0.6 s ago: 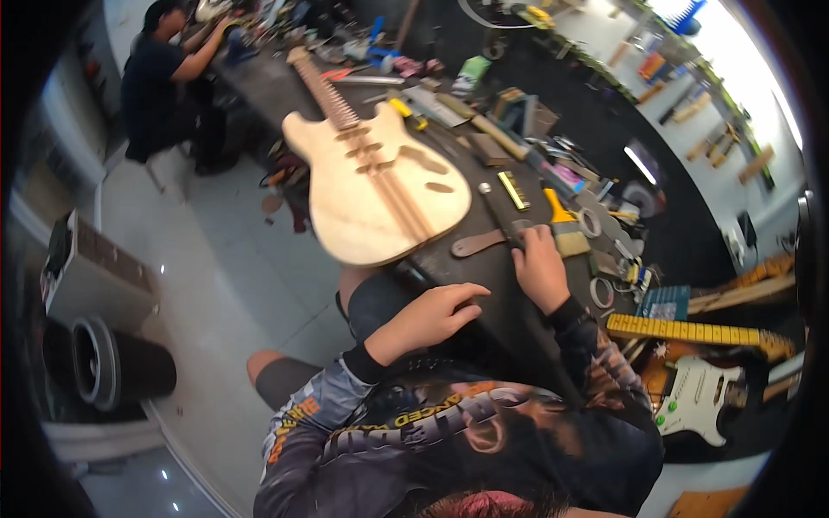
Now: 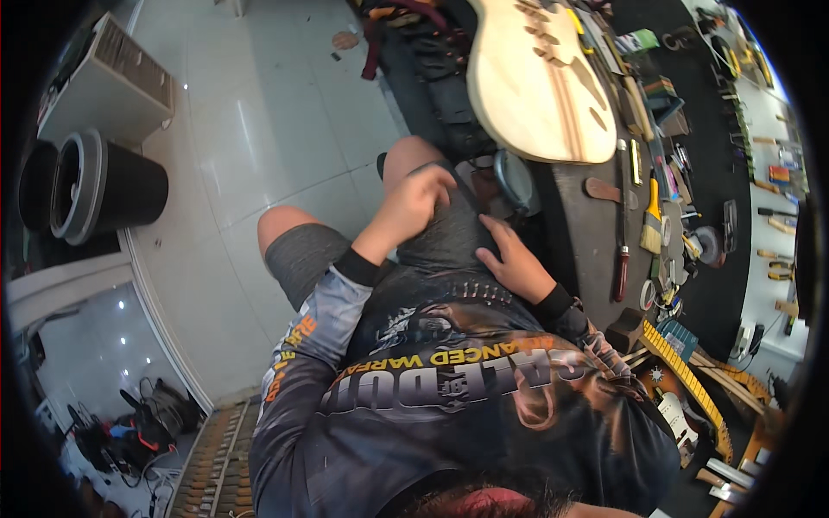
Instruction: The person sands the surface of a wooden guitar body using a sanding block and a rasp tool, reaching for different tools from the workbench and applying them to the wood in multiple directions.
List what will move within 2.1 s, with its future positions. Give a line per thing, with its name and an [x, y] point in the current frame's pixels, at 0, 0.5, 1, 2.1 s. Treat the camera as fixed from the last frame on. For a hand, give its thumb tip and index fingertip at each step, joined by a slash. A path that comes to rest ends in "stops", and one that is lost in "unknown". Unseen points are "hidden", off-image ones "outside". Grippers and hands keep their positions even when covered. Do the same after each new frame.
left hand: [433, 194]/[445, 189] [361, 156]/[356, 146] [333, 161]/[331, 153] [364, 166]/[369, 163]
right hand: [481, 251]/[483, 218] [400, 203]/[416, 155] [375, 191]/[361, 186] [427, 44]/[425, 31]

